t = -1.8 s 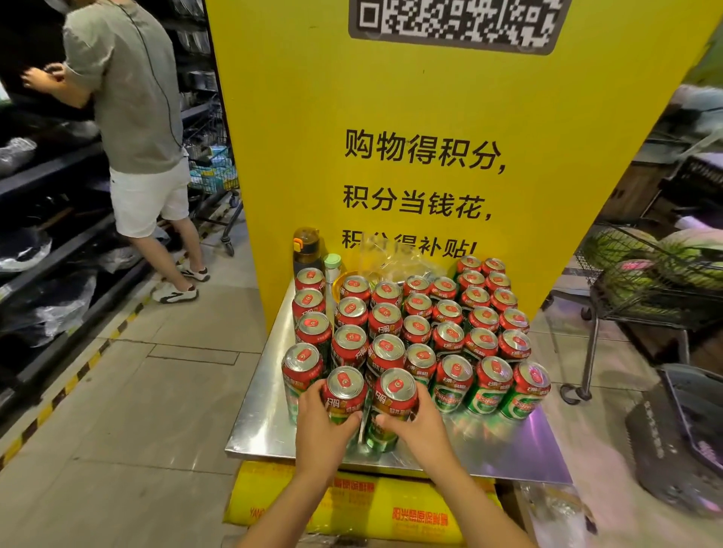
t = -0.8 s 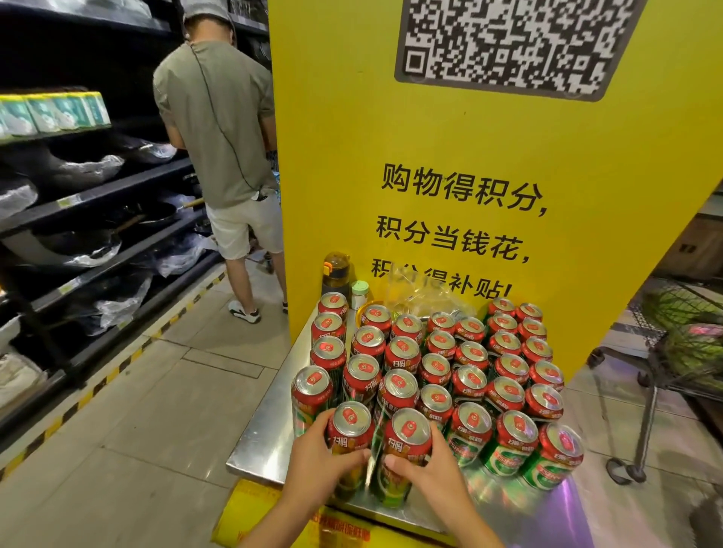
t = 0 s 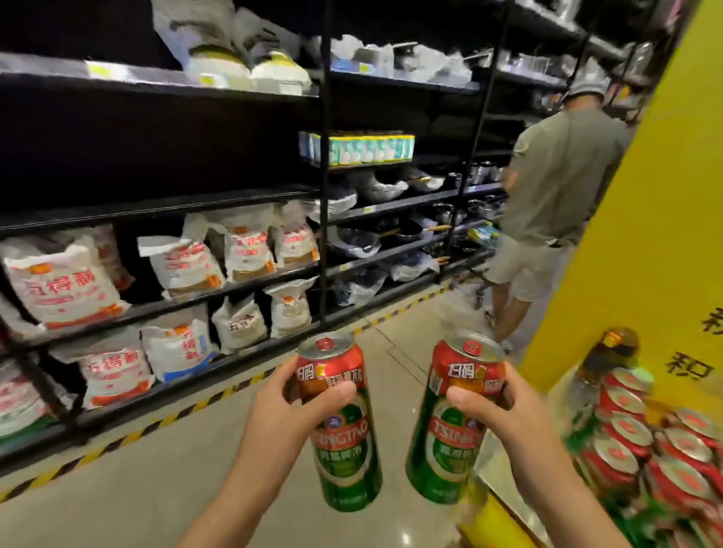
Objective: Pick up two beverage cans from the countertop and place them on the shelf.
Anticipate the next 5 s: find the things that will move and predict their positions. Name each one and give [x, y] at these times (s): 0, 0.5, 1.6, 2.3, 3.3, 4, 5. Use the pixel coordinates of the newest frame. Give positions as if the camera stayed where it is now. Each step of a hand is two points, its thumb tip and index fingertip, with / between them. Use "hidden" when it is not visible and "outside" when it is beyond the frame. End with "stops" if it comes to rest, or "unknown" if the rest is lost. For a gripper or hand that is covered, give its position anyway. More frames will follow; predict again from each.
tall green and red beer can: [340, 420] [15, 321] outside outside outside outside outside
tall green and red beer can: [454, 418] [138, 299] [27, 183] [9, 172] [6, 176] [13, 182] [10, 183]
left hand: [355, 395]/[336, 354] [25, 288]/[17, 274] outside outside outside outside outside
right hand: [458, 407]/[452, 358] [120, 287]/[145, 263] [13, 178]/[25, 167] outside/[8, 160] outside/[0, 164] [5, 201]/[16, 191] [39, 194]/[51, 182]

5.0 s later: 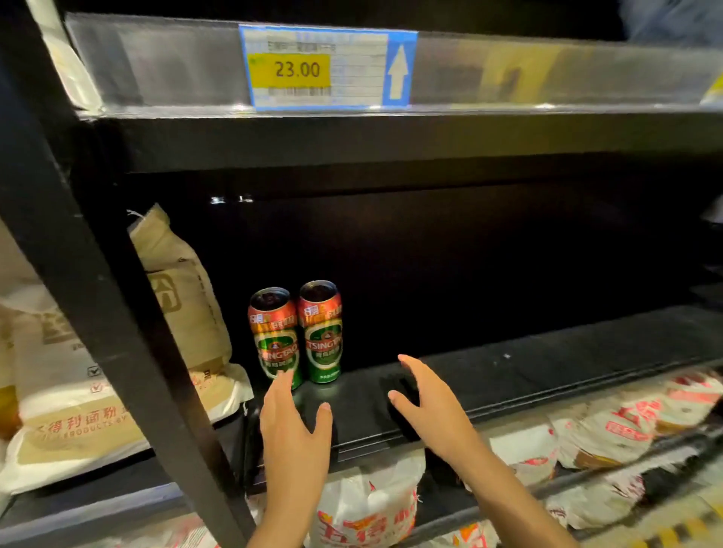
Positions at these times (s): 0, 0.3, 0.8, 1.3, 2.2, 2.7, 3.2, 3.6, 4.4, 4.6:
left hand: [324, 402]/[288, 366] [611, 490]/[596, 411] unknown
right hand: [388, 389]/[399, 346] outside/[676, 496] unknown

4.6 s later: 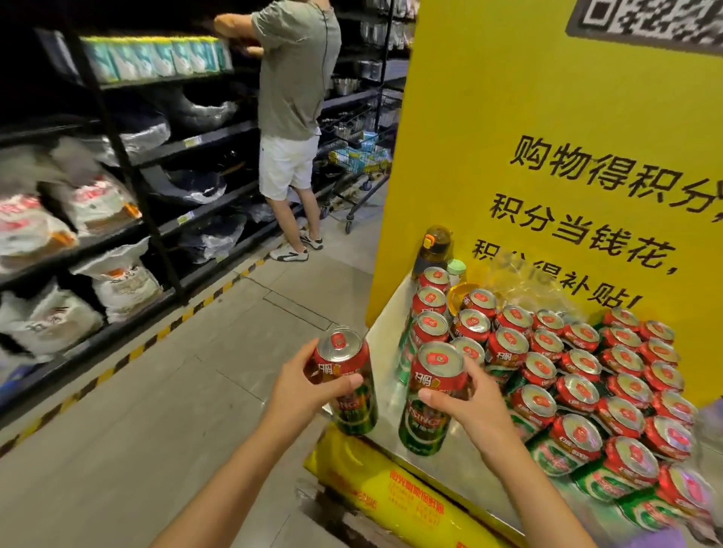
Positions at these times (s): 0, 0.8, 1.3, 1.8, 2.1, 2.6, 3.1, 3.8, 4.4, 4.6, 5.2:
tall green and red beer can: [347, 381] outside outside outside outside outside outside outside outside outside outside
tall green and red beer can: [432, 398] outside outside outside outside outside outside outside outside outside outside
left hand: [363, 383]/[343, 337] outside outside outside outside outside outside outside outside outside outside
right hand: [415, 397]/[434, 354] outside outside outside outside outside outside outside outside outside outside

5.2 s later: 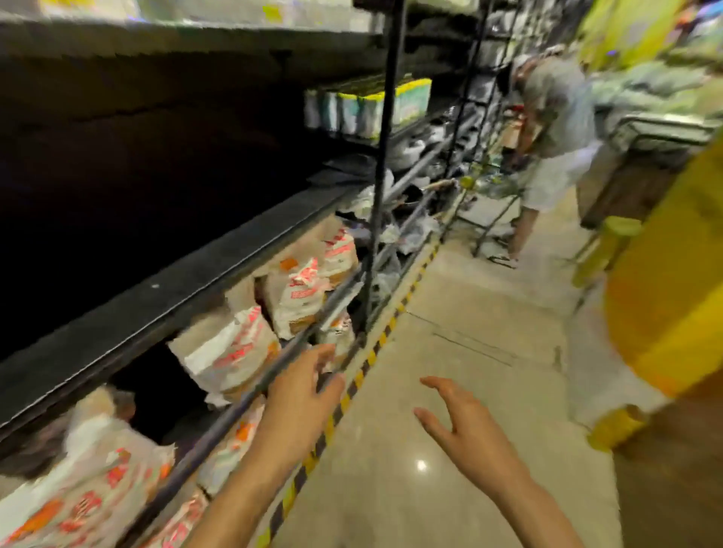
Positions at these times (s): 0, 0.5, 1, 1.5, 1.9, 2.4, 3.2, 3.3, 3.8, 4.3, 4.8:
tall green and red beer can: hidden outside outside outside outside outside outside outside outside outside [454, 525]
tall green and red beer can: hidden outside outside outside outside outside outside outside outside outside [485, 398]
left hand: [343, 367]/[338, 337] outside outside outside outside outside outside outside outside outside [497, 476]/[436, 495]
right hand: [416, 404]/[417, 369] outside outside outside outside outside outside outside outside outside [494, 419]/[472, 359]

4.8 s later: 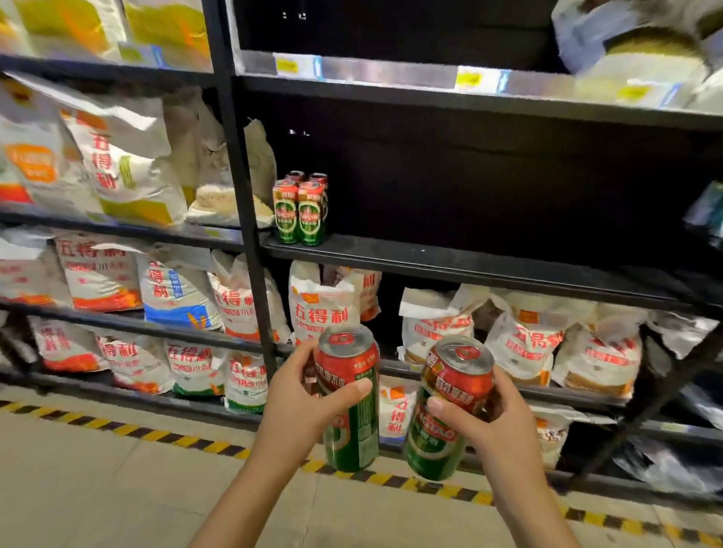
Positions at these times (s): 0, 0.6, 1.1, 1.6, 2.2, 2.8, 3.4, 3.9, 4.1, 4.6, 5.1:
tall green and red beer can: [348, 398] [329, 227] [350, 203] [353, 201] [351, 202] [349, 201] [349, 202] [342, 200] stops
tall green and red beer can: [448, 408] [382, 242] [381, 213] [379, 209] [374, 207] [374, 207] [372, 207] [365, 204] stops
left hand: [376, 386]/[347, 342] [341, 215]/[327, 204] [362, 195]/[349, 183] [365, 195]/[350, 187] [364, 197]/[346, 186] [352, 192]/[359, 180] [354, 195]/[359, 181] [348, 193]/[351, 181] [345, 191]/[348, 180] [348, 181]/[350, 164] [422, 261]/[436, 257]
right hand: [427, 405]/[459, 362] [369, 238]/[384, 220] [371, 208]/[383, 195] [370, 207]/[381, 193] [369, 208]/[373, 189] [364, 193]/[374, 182] [364, 198]/[372, 183] [359, 196]/[361, 182] [357, 196]/[358, 181] [359, 197]/[375, 182] [441, 286]/[458, 280]

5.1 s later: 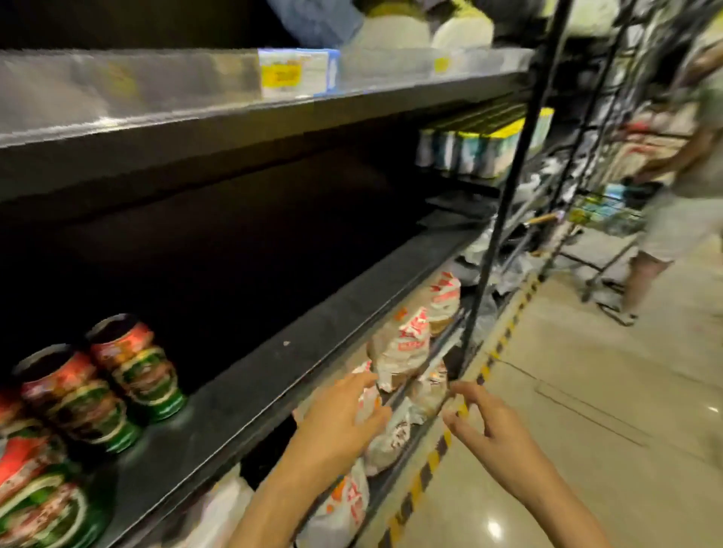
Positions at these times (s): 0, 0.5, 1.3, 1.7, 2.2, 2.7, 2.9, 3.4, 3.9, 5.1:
left hand: [394, 402]/[386, 371] outside unknown

